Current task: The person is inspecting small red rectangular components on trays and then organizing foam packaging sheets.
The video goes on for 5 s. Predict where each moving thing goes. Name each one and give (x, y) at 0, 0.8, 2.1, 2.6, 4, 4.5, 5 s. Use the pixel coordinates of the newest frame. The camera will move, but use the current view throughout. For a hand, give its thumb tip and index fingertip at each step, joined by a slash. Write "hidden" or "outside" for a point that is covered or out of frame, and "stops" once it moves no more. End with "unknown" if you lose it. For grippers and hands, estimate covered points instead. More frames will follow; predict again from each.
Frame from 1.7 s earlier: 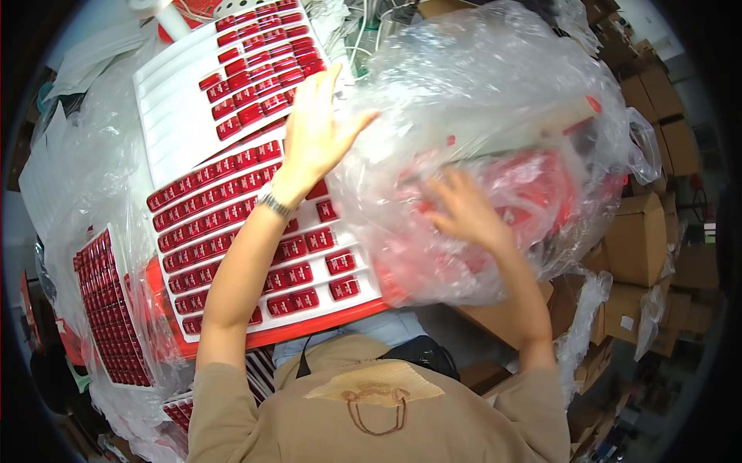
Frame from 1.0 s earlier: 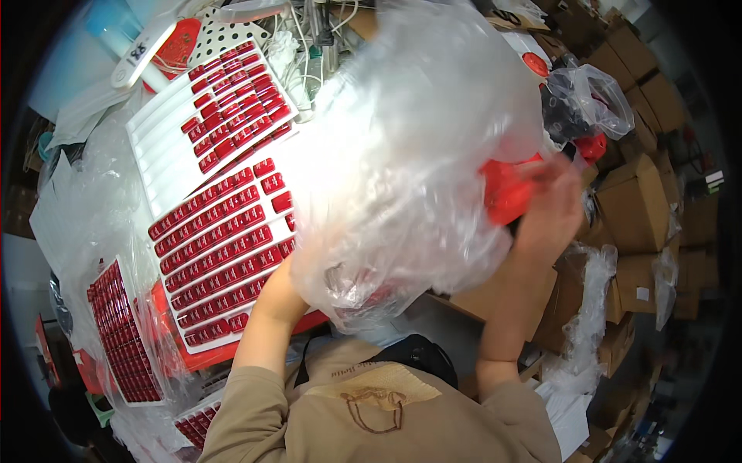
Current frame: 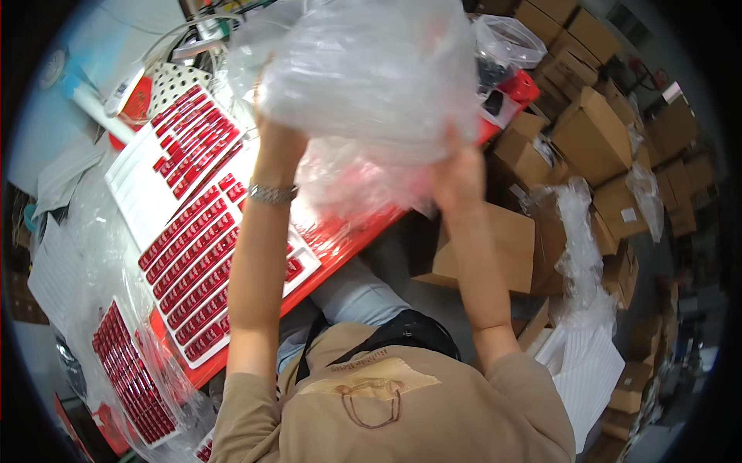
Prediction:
crumpled clear plastic bag: (371, 93) (602, 175) (580, 240) stops
small red rectangular component: hidden hidden (221, 181) (227, 179) (230, 176) (220, 186) (218, 198)
small clear plastic piece: hidden hidden hidden hidden (295, 186) (228, 166) hidden
left hand: (298, 78)/(300, 63) (344, 127)/(339, 110) (214, 208)/(213, 203) (235, 189)/(228, 180) (259, 218)/(247, 205) (223, 196)/(219, 189) (222, 204)/(225, 192)
right hand: (447, 119)/(434, 96) (614, 220)/(622, 221) (332, 81)/(345, 77) (259, 150)/(253, 148) (299, 185)/(295, 175) (230, 167)/(229, 155) (224, 195)/(222, 188)

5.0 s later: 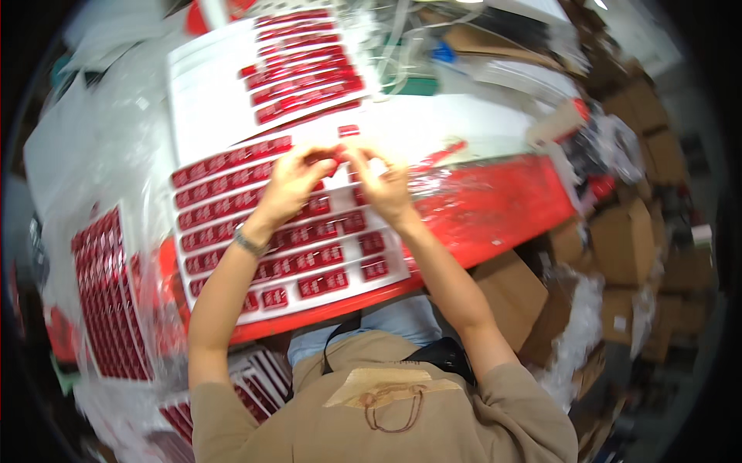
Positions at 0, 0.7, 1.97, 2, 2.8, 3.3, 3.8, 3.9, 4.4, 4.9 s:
small red rectangular component: (332, 155) (308, 128) hidden hidden hidden hidden hidden hidden hidden hidden
closed brown cardboard box: (510, 295) (510, 295) (470, 300) (468, 302) (511, 305) stops
plastic-bagged stack of white trays: hidden hidden hidden hidden (562, 384) (562, 384) (565, 381) (568, 381) (603, 387) (652, 387)
left hand: (330, 163)/(337, 150) (308, 130)/(309, 120) (536, 217)/(554, 197) (536, 218)/(554, 197) (521, 206)/(536, 183) (527, 309)/(537, 286) (523, 304)/(530, 276) (517, 308)/(524, 280) (499, 293)/(494, 263) (494, 321)/(486, 299)
right hand: (344, 157)/(343, 147) (437, 269)/(438, 261) (482, 348)/(479, 355) (477, 349)/(474, 356) (549, 369)/(548, 366) (561, 389)/(544, 410) (557, 399)/(557, 397) (560, 399)/(561, 398) (598, 412)/(597, 411) unknown

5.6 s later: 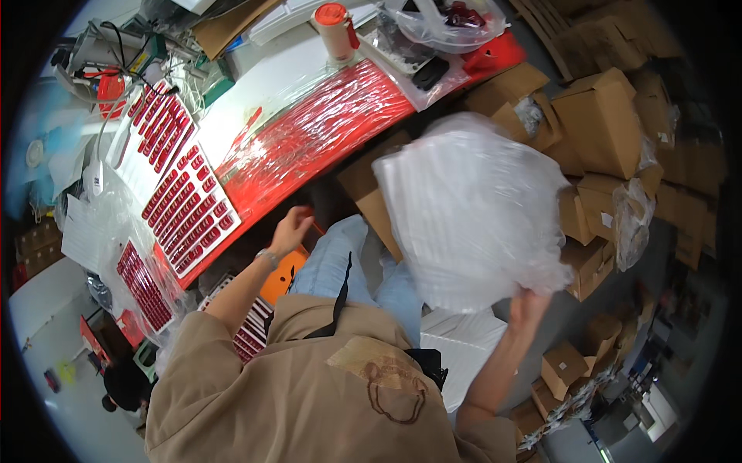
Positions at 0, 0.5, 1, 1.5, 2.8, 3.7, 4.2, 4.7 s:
plastic-bagged stack of white trays: (470, 214) (398, 209) (394, 203) (383, 206) (390, 222) (397, 251) (408, 209) (408, 209)
white ribbed packaging tray: hidden hidden hidden (384, 204) (394, 214) (394, 214) (390, 209) (413, 195)
left hand: (310, 220)/(305, 210) (344, 204)/(333, 200) (346, 187)/(323, 192) (308, 224)/(314, 227) (297, 206)/(290, 204) (338, 269)/(341, 249) (339, 260)/(344, 260) (321, 192)/(322, 175)
right hand: (543, 270)/(544, 256) (446, 256)/(456, 241) (430, 251)/(435, 240) (440, 273)/(454, 238) (425, 125)/(427, 118) (465, 306)/(478, 281) (455, 244)/(465, 244) (458, 261)/(467, 255)

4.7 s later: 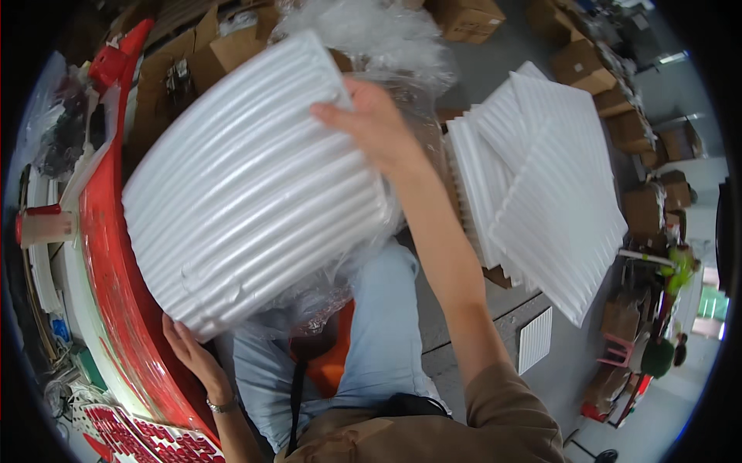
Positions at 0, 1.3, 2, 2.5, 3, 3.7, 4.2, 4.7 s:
white ribbed packaging tray: (261, 185) (561, 238) (568, 185) (600, 193) (541, 254) (382, 158) (542, 153) (568, 181)
white ribbed packaging tray: hidden hidden hidden hidden hidden (583, 165) (585, 254) hidden
left hand: (176, 326)/(167, 311) (521, 223)/(510, 219) (547, 169)/(534, 181) (572, 207)/(563, 157) (440, 332)/(385, 127) (291, 224)/(278, 205) (467, 147)/(455, 144) (530, 208)/(500, 187)
right hand: (315, 109)/(322, 94) (610, 308)/(607, 291) (596, 233)/(601, 235) (642, 258)/(655, 249) (588, 320)/(606, 242) (559, 214)/(579, 196) (535, 265)/(541, 246) (624, 448)/(620, 423)

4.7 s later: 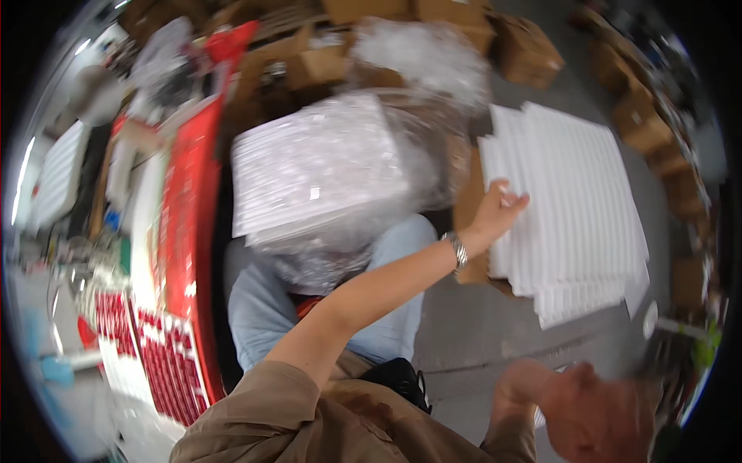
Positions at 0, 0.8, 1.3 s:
left hand: (526, 198)/(505, 184) (237, 216)/(236, 216) (231, 226)/(247, 221)
right hand: (581, 430)/(567, 365) (409, 134)/(392, 130) (442, 187)/(449, 194)

